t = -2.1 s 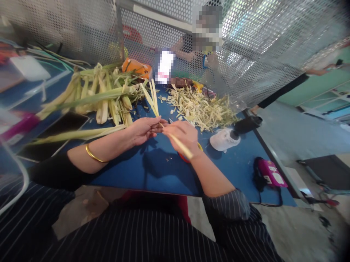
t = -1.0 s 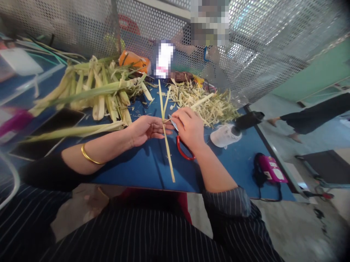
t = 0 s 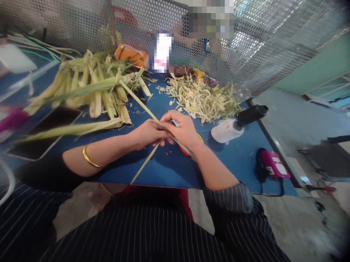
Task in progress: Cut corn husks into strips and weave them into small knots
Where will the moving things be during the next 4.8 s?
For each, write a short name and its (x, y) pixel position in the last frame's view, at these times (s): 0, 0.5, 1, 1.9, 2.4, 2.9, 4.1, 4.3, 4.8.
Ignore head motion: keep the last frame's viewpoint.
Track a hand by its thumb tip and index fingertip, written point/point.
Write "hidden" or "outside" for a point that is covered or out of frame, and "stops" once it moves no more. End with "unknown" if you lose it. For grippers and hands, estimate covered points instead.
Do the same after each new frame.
pale corn husk strips woven together: (161, 126) (164, 123) (157, 117) (161, 122) (153, 113) (156, 113) (155, 111) (157, 115) (167, 120)
left hand: (173, 134)/(173, 141) (168, 121)/(173, 126) (162, 115)/(163, 117) (166, 123)/(166, 126) (157, 111)/(161, 107) (160, 114)/(166, 113) (156, 108)/(159, 104) (157, 112)/(162, 109) (167, 120)/(169, 126)
right hand: (163, 122)/(163, 124) (170, 118)/(169, 118) (162, 132)/(154, 131) (166, 125)/(163, 127) (157, 136)/(150, 131) (157, 131)/(146, 125) (165, 125)/(157, 122) (165, 127)/(159, 125) (174, 116)/(172, 119)

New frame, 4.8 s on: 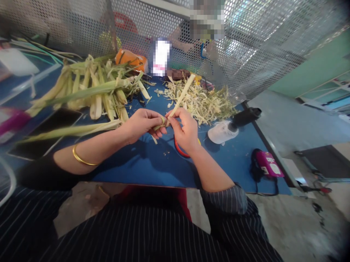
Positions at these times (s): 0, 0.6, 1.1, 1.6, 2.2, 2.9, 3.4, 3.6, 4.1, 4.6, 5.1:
pale corn husk strips woven together: (165, 122) (166, 122) (168, 121) (165, 115) (165, 116) (164, 115) (164, 116) (165, 117) (170, 126) (173, 140) (169, 135)
left hand: (165, 121)/(167, 127) (169, 122)/(168, 126) (169, 120)/(169, 121) (166, 115)/(163, 113) (166, 118)/(163, 117) (167, 116)/(163, 115) (167, 118)/(164, 117) (168, 120)/(164, 119) (172, 131)/(172, 128) (173, 146)/(175, 149) (177, 135)/(173, 138)
right hand: (171, 117)/(170, 121) (170, 116)/(172, 123) (171, 116)/(174, 123) (171, 115)/(173, 114) (194, 107)/(184, 118) (175, 127)/(176, 134) (172, 125)/(172, 132) (170, 123)/(172, 131) (169, 115)/(172, 123) (187, 101)/(184, 109) (181, 109)/(179, 103)

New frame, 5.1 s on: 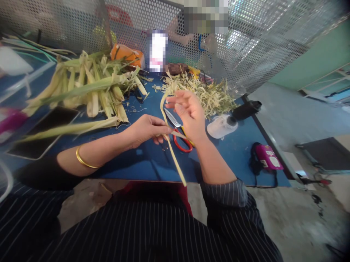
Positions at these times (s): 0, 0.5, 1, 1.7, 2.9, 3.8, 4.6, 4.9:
pale corn husk strips woven together: (167, 131) (157, 110) (156, 104) (158, 109) (154, 108) (159, 116) (165, 122) (166, 126)
left hand: (174, 130)/(171, 134) (163, 111)/(165, 111) (156, 105)/(164, 100) (161, 111)/(165, 109) (157, 102)/(160, 106) (164, 114)/(157, 122) (169, 121)/(167, 129) (172, 127)/(165, 135)
right hand: (177, 104)/(175, 97) (174, 111)/(171, 115) (174, 111)/(173, 113) (162, 125)/(164, 133) (169, 112)/(167, 131) (172, 114)/(170, 119) (167, 115)/(164, 120) (167, 117)/(169, 119)

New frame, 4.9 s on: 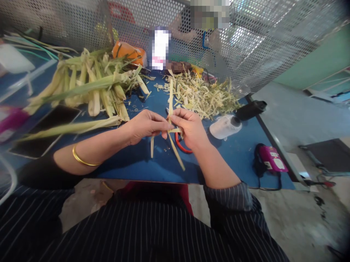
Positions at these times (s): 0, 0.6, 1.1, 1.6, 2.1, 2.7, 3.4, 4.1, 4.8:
pale corn husk strips woven together: (169, 126) (168, 119) (167, 116) (168, 116) (168, 126) (164, 108) (163, 108) (163, 110) (169, 123)
left hand: (175, 127)/(168, 136) (171, 116)/(173, 123) (166, 117)/(168, 120) (170, 120)/(173, 122) (178, 129)/(177, 137) (170, 114)/(173, 112) (168, 112)/(171, 108) (165, 106)/(168, 113) (171, 124)/(174, 127)
right hand: (170, 116)/(172, 119) (188, 104)/(185, 105) (169, 120)/(166, 123) (183, 110)/(178, 114) (167, 119)/(169, 122) (163, 122)/(164, 128) (175, 114)/(175, 113) (173, 115)/(170, 121) (173, 115)/(177, 121)

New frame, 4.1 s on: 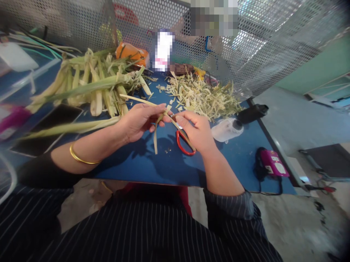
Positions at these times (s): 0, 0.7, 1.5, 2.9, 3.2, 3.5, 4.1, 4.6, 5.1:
pale corn husk strips woven together: (165, 112) (171, 125) (173, 133) (165, 114) stops
left hand: (168, 108)/(170, 115) (173, 126)/(176, 128) (179, 136)/(170, 145) (169, 113)/(166, 119) (167, 112)/(172, 114) (168, 114)/(172, 115) stops
right hand: (176, 117)/(172, 122) (175, 116)/(179, 123) (168, 122)/(168, 123) (170, 124)/(169, 128) (174, 121)/(173, 124) (174, 120)/(173, 125) (164, 126)/(165, 130) (164, 126)/(163, 131) (165, 129)/(165, 135)

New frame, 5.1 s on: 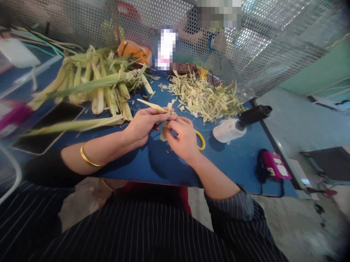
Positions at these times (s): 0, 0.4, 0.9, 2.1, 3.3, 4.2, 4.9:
pale corn husk strips woven together: (168, 112) (166, 110) (168, 112) (163, 114) (158, 111) (165, 115) (166, 116)
left hand: (172, 116)/(173, 114) (169, 113)/(171, 111) (172, 111)/(171, 117) (168, 112)/(166, 115) (163, 105)/(168, 107) (167, 109)/(172, 113) (167, 110)/(171, 114)
right hand: (166, 129)/(167, 134) (165, 125)/(168, 133) (171, 121)/(171, 126) (172, 118)/(172, 123) (161, 133)/(158, 131) (178, 119)/(176, 119) (176, 117)/(175, 118)

